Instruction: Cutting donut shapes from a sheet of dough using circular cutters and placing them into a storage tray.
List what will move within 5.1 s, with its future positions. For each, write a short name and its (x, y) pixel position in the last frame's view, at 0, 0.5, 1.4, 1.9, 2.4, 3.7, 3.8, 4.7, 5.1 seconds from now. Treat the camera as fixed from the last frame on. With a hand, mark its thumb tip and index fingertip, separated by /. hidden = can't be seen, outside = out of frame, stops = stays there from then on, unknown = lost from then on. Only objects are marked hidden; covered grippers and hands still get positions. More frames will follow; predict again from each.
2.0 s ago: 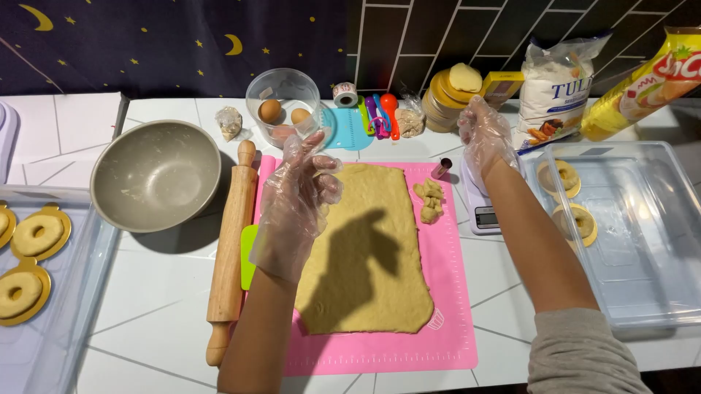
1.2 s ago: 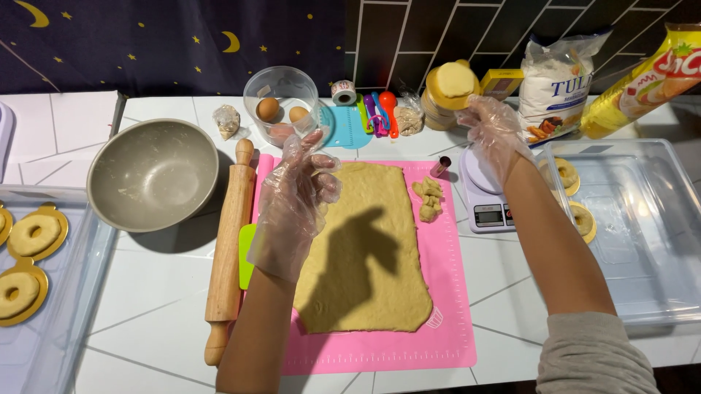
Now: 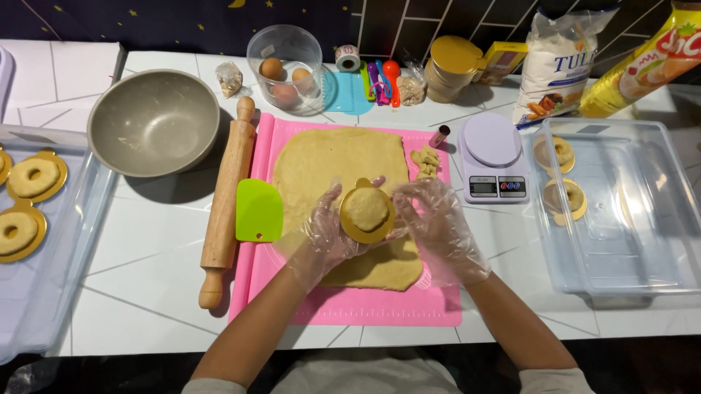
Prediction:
round gold cake board: (367, 214) (365, 236) (370, 251) (372, 255) (350, 203) (377, 221) (370, 203) (372, 206) (375, 210)
round donut dough piece: (367, 209) (367, 230) (373, 244) (375, 249) (347, 200) (376, 220) (368, 204) (369, 210) (377, 213)
left hand: (337, 184)/(379, 178) (351, 184)/(394, 206) (367, 191)/(394, 226) (372, 196)/(385, 224) (323, 198)/(345, 169) (347, 225)/(384, 233) (350, 194)/(364, 197) (346, 194)/(355, 198) (354, 189)/(372, 192)
right hand: (406, 196)/(405, 189) (390, 198)/(363, 188) (396, 215)/(359, 202) (401, 219)/(363, 219) (381, 214)/(383, 197) (404, 220)/(398, 192) (399, 192)/(393, 186) (382, 214)/(385, 184) (401, 194)/(391, 183)

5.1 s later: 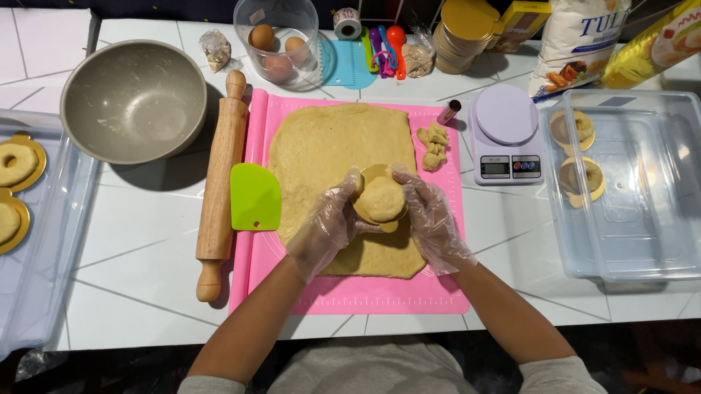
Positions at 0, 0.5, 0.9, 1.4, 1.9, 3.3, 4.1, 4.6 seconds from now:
round gold cake board: (379, 196) (375, 184) (384, 198) (369, 176) (376, 188) (378, 193) (377, 217) (385, 216)
round donut dough piece: (381, 199) (377, 187) (385, 202) (375, 179) (381, 194) (379, 203) stops
left hand: (356, 174)/(376, 176) (357, 172)/(364, 163) (366, 211)/(360, 183) (350, 173)/(351, 159) (360, 188)/(356, 180) (354, 209)/(349, 185) (353, 182)/(380, 167) (359, 213)/(361, 194)
right hand: (408, 178)/(396, 165) (385, 204)/(388, 160) (402, 195)/(390, 167) (376, 207)/(391, 161) (382, 203)/(394, 179) (378, 209)/(384, 177) (380, 201)/(373, 185) (388, 179)/(379, 171)

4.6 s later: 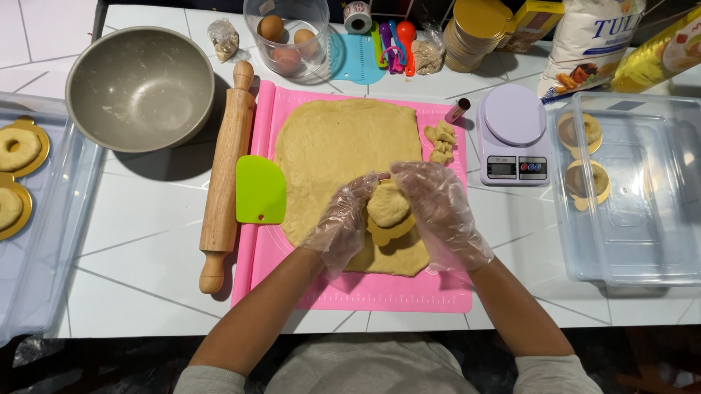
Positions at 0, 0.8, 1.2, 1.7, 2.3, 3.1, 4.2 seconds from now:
round gold cake board: (390, 214) (383, 192) (382, 207) (377, 210) (366, 197) (388, 199) (376, 202)
round donut dough piece: (388, 205) (383, 187) (378, 202) (375, 204) (363, 194) (386, 202) (378, 207)
left hand: (364, 211)/(366, 192) (353, 174)/(371, 163) (357, 176)/(394, 185) (356, 177)/(388, 189) (336, 168)/(374, 164) (358, 182)/(387, 185) (357, 184)/(387, 164)
right hand: (399, 179)/(390, 170) (407, 185)/(398, 164) (399, 203)/(389, 173) (406, 207)/(384, 176) (395, 211)/(379, 174) (413, 181)/(407, 172) (410, 182)/(391, 179)

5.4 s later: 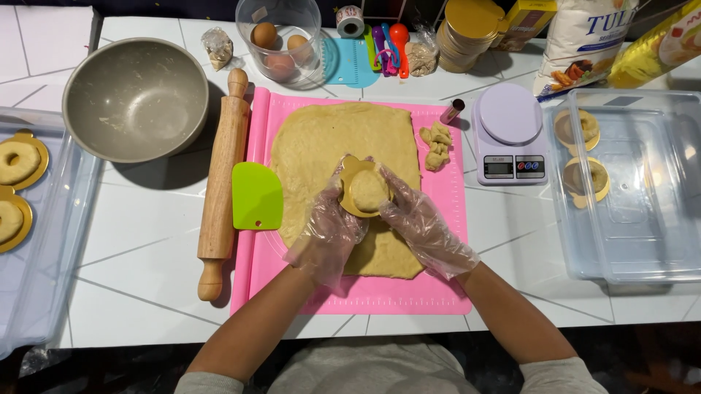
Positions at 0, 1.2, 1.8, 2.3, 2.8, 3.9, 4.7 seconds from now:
round gold cake board: (364, 189) (365, 198) (368, 205) (367, 203) (355, 194) (354, 202) (354, 200)
round donut dough piece: (368, 190) (370, 196) (376, 207) (375, 205) (361, 194) (360, 204) (359, 199)
small metal tube cutter: (452, 111) (452, 111) (452, 111) (452, 111) (452, 111) (357, 213) (357, 200)
left hand: (348, 189)/(360, 173) (329, 175)/(358, 158) (338, 177)/(380, 172) (337, 176)/(374, 169) (323, 176)/(360, 161) (328, 173)/(372, 166) (329, 171)/(371, 161)
right hand: (378, 208)/(371, 180) (379, 224)/(406, 161) (361, 234)/(378, 173) (356, 229)/(385, 174) (396, 197)/(415, 157) (363, 218)/(367, 211) (353, 218)/(357, 198)

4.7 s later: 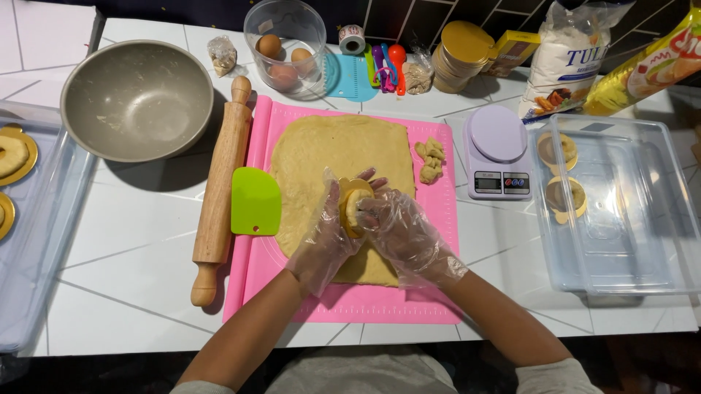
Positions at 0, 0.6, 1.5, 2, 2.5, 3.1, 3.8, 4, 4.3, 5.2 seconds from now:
small metal tube cutter: (366, 205) (365, 214) (360, 213) (366, 209) (367, 211) (370, 211) (375, 209) (392, 197) (444, 184) (457, 173)
left hand: (332, 179)/(372, 171) (329, 177)/(374, 174) (333, 166)/(378, 179) (332, 178)/(354, 161) (328, 171)/(360, 164) (332, 175)/(355, 161) (328, 173)/(363, 165) (318, 172)/(361, 164) stops
right hand: (358, 223)/(362, 204) (359, 227)/(358, 204) (361, 229)/(355, 209) (367, 218)/(364, 208) (379, 224)/(376, 202) (363, 221)/(365, 218) (371, 215)/(382, 204) (399, 200)/(396, 203) (456, 167)/(449, 180) (474, 165)/(462, 184)

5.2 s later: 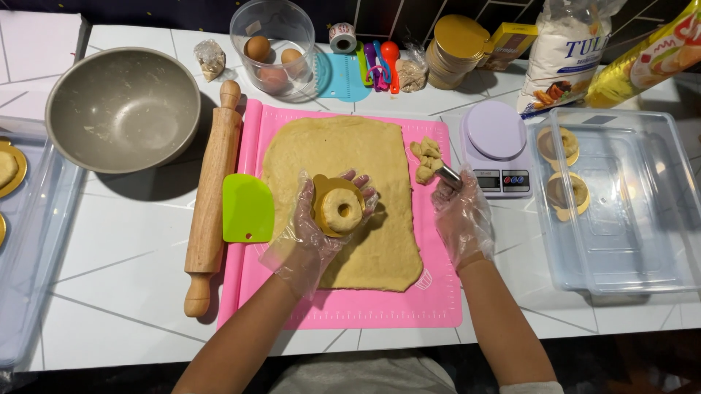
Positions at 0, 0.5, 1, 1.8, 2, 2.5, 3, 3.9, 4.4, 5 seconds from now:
small metal tube cutter: (449, 176) (449, 172) (433, 184) (442, 176) (438, 175) (441, 171) (442, 164) (458, 172) (447, 168) (442, 164)
right hand: (467, 168)/(455, 188) (463, 165)/(443, 171) (456, 173)/(447, 186) (456, 166)/(450, 182) (460, 168)/(449, 182) (425, 171)/(436, 182) (444, 161)/(440, 181) (445, 165)/(442, 166) (463, 167)/(447, 175) (460, 166)/(447, 174)

